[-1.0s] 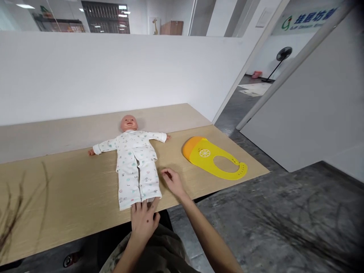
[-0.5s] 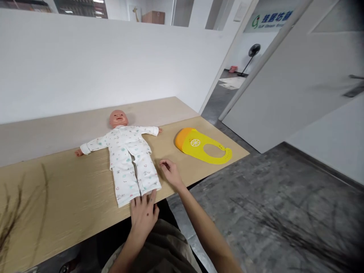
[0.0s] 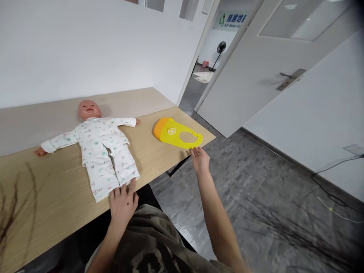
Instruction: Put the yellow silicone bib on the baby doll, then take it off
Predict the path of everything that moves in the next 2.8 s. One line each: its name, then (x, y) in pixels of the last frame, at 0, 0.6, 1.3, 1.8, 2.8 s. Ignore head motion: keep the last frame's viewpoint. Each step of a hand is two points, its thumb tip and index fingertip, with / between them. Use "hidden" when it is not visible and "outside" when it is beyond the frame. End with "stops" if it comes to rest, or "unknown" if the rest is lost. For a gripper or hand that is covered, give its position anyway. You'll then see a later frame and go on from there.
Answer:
yellow silicone bib: (175, 133) (176, 133) (176, 135) (186, 200) (88, 127)
left hand: (132, 192)/(134, 178) (132, 193)/(133, 178) (140, 209)/(145, 195) (139, 196)/(144, 184) (58, 111)/(64, 116)
right hand: (196, 149)/(198, 148) (184, 145)/(186, 141) (187, 134)/(184, 129) (190, 165)/(188, 166) (99, 101)/(93, 86)

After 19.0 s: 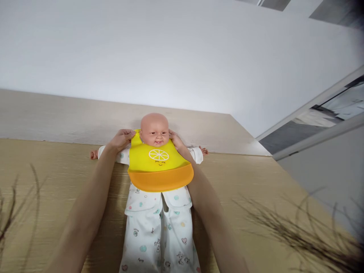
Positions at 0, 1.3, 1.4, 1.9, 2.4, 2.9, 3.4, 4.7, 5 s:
yellow silicone bib: (160, 162) (159, 163) (159, 163) (156, 160) (149, 156) (149, 156) (150, 152) (152, 154) (152, 154)
baby doll in white pajamas: (160, 193) (159, 192) (159, 193) (157, 191) (154, 186) stops
right hand: (163, 138)/(160, 130) (163, 138)/(160, 130) (163, 138)/(160, 129) (165, 133)/(162, 128) (162, 135)/(160, 131) (162, 137)/(160, 133) (170, 137)/(168, 135) (173, 173)/(175, 165) (173, 173)/(176, 166)

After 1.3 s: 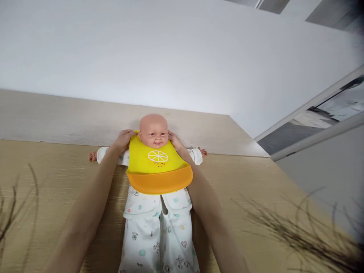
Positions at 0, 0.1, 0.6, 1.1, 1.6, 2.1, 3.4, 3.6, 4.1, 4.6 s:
yellow silicone bib: (159, 164) (159, 165) (155, 162) (148, 157) (148, 157) (150, 153) stops
baby doll in white pajamas: (159, 194) (159, 195) (157, 193) (154, 188) stops
right hand: (162, 139)/(159, 131) (163, 139)/(159, 130) (164, 134)/(161, 129) (162, 136)/(159, 132) (162, 138)/(159, 134) (169, 138)/(167, 136) (172, 174)/(174, 166) (173, 174)/(175, 167) (174, 171)/(177, 167) (176, 168)/(176, 166)

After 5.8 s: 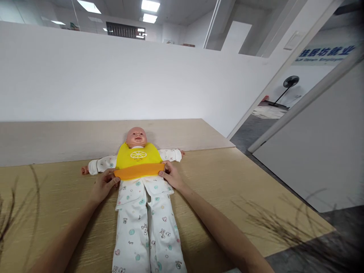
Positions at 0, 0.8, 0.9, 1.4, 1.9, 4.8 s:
right hand: (157, 172)/(161, 168) (158, 170)/(163, 171) (157, 170)/(162, 170) (158, 169)/(162, 170) (159, 168)/(162, 170) (182, 158)/(184, 156)

